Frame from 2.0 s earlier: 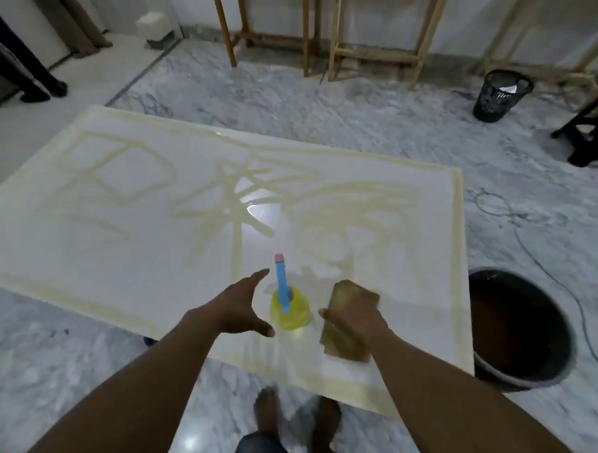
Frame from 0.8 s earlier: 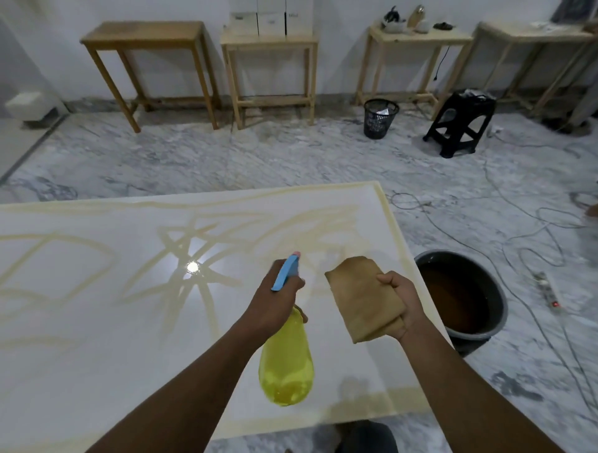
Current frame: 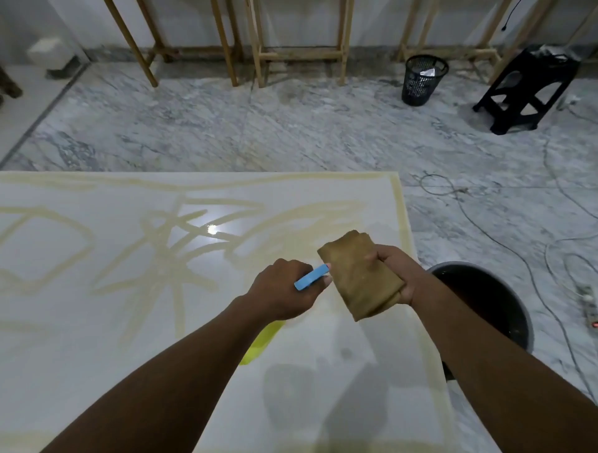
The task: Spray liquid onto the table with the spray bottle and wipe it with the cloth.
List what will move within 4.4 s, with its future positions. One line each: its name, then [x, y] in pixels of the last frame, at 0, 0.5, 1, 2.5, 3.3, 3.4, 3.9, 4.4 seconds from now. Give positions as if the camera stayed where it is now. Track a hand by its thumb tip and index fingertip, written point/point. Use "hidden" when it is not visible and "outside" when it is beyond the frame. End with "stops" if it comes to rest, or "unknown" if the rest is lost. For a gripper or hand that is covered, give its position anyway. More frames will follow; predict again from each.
yellow spray bottle with blue trigger: [271, 327] [288, 284] [287, 318] [265, 308] [232, 423] [222, 451] [214, 402] [219, 313]
folded brown cloth: [361, 276] [348, 175] [361, 239] [316, 186] [326, 345] [323, 368] [319, 343] [287, 184]
left hand: [330, 273]/[304, 294] [317, 219]/[314, 236] [316, 251]/[311, 268] [284, 236]/[280, 254] [264, 341]/[262, 352] [256, 367]/[257, 366] [247, 321]/[250, 330] [238, 244]/[235, 263]
right hand: [365, 259]/[352, 263] [359, 180]/[348, 182] [361, 251]/[346, 234] [327, 194]/[322, 186] [323, 365]/[308, 334] [314, 391]/[302, 360] [323, 341]/[315, 330] [299, 194]/[296, 189]

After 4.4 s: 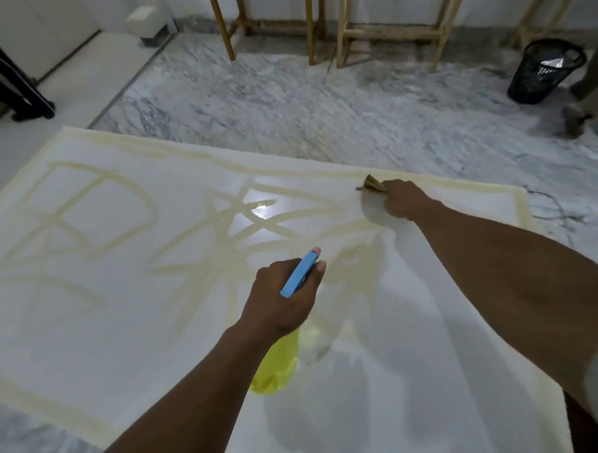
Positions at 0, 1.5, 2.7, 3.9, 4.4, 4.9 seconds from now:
yellow spray bottle with blue trigger: [281, 343] [203, 415] outside [181, 319] [98, 419] outside
folded brown cloth: [375, 185] [351, 285] [269, 427] [314, 205] [275, 315] [211, 432]
left hand: [319, 260]/[308, 281] [255, 321]/[253, 333] outside [221, 245]/[225, 258] [156, 329]/[160, 345] outside
right hand: [390, 200]/[384, 192] [351, 282]/[348, 282] outside/[280, 430] [314, 222]/[308, 204] [270, 334]/[267, 303] [214, 428]/[211, 434]

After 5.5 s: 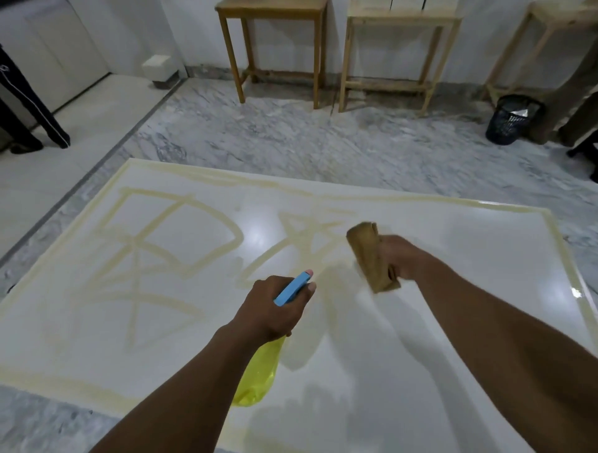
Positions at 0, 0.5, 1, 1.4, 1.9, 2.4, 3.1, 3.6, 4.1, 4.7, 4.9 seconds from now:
yellow spray bottle with blue trigger: [266, 351] [263, 310] [234, 377] outside [191, 403] [221, 305] [157, 421] outside [189, 321] [187, 307] [169, 325]
folded brown cloth: [372, 257] [355, 217] [340, 295] [286, 411] [318, 330] [317, 203] [306, 330] [284, 392] [315, 234] [298, 230] [292, 261]
left hand: [313, 282]/[304, 305] [298, 252]/[286, 274] [282, 305]/[277, 323] [220, 423]/[225, 429] [246, 322]/[245, 334] [260, 247]/[255, 263] [214, 342]/[212, 354] [172, 405]/[168, 425] [233, 258]/[231, 272] [227, 250]/[221, 268] [215, 265]/[213, 279]
right hand: [373, 253]/[367, 255] [353, 232]/[346, 217] [339, 310]/[328, 289] [300, 425]/[293, 420] [316, 325]/[312, 318] [329, 215]/[326, 212] [303, 350]/[292, 327] [294, 380]/[285, 385] [311, 226]/[314, 234] [296, 244]/[288, 228] [289, 279]/[281, 257]

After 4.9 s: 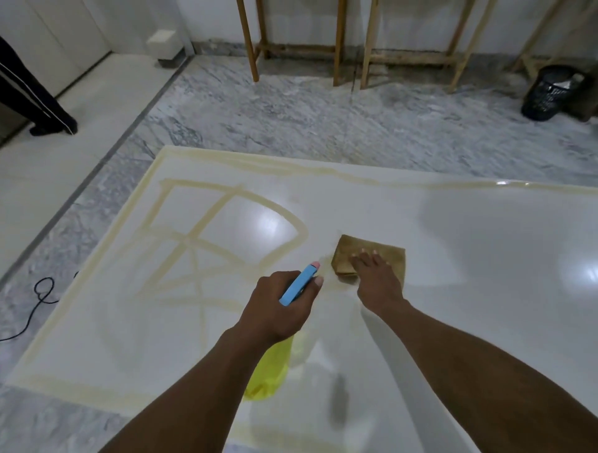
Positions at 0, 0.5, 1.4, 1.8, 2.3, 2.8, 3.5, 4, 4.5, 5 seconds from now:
yellow spray bottle with blue trigger: [274, 347] outside [261, 302] [239, 326] outside [133, 448] [181, 316] [133, 396] outside [125, 364]
folded brown cloth: [369, 260] [351, 400] [354, 193] [351, 244] [312, 383] [309, 349] [314, 207] [293, 300] [247, 401] [283, 263]
left hand: [320, 275]/[312, 290] [272, 442]/outside [306, 236]/[294, 257] [284, 260]/[273, 282] [193, 409]/[187, 419] [195, 357]/[190, 375] [225, 250]/[217, 272] [187, 318]/[185, 333] outside/[95, 452] [169, 285]/[175, 297]
right hand: [368, 280]/[355, 255] [350, 428]/[334, 392] [366, 207]/[363, 198] [349, 266]/[338, 245] [310, 416]/[294, 375] [315, 345]/[304, 337] [306, 216]/[301, 208] [292, 338]/[285, 317] [253, 390]/[254, 378] [285, 261]/[280, 249]

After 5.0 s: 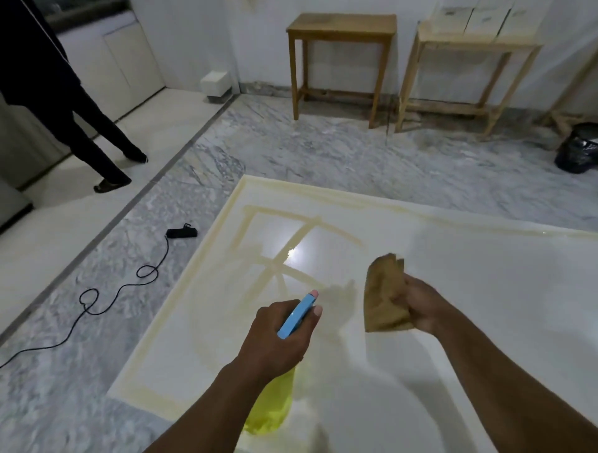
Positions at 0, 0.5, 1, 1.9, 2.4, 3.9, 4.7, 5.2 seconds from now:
yellow spray bottle with blue trigger: [276, 381] [295, 336] [263, 405] [250, 398] [279, 344] [180, 372] [209, 318] [141, 417]
folded brown cloth: [387, 294] [376, 236] [353, 327] [371, 274] [351, 227] [320, 282] [326, 243] [290, 354]
left hand: [317, 306]/[309, 318] [320, 274]/[311, 289] [300, 328]/[290, 341] [292, 318]/[285, 326] [305, 281]/[292, 305] [231, 301]/[231, 310] [248, 263]/[241, 278] [194, 341]/[194, 353]
right hand: [391, 292]/[382, 280] [374, 258]/[364, 237] [352, 354]/[334, 326] [368, 260]/[367, 270] [347, 243]/[338, 231] [320, 281]/[321, 276] [327, 257]/[316, 242] [290, 381]/[277, 349]

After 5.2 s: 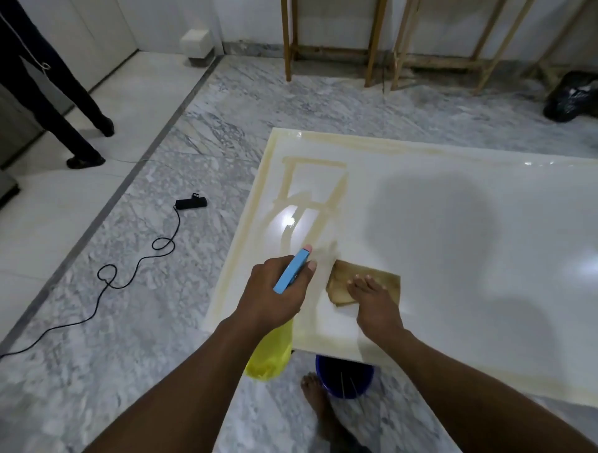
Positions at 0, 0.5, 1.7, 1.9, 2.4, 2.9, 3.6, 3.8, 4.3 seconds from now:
yellow spray bottle with blue trigger: [274, 330] [234, 353] [256, 239] [233, 280] [179, 357] [233, 236] [251, 223] [236, 242] [166, 345]
folded brown cloth: [363, 284] [349, 303] [343, 210] [335, 253] [295, 309] [354, 169] [347, 188] [339, 224] [301, 308]
left hand: [312, 261]/[304, 275] [283, 276]/[276, 296] [289, 189]/[282, 203] [273, 222]/[269, 233] [228, 282]/[227, 293] [269, 183]/[267, 195] [280, 175]/[273, 191] [273, 193]/[267, 209] [218, 272]/[214, 287]
right hand: [367, 305]/[348, 282] [353, 292]/[348, 296] [344, 226]/[331, 210] [337, 274]/[321, 252] [314, 311]/[297, 320] [356, 164]/[355, 171] [344, 207]/[341, 190] [333, 244]/[330, 224] [305, 323]/[294, 313]

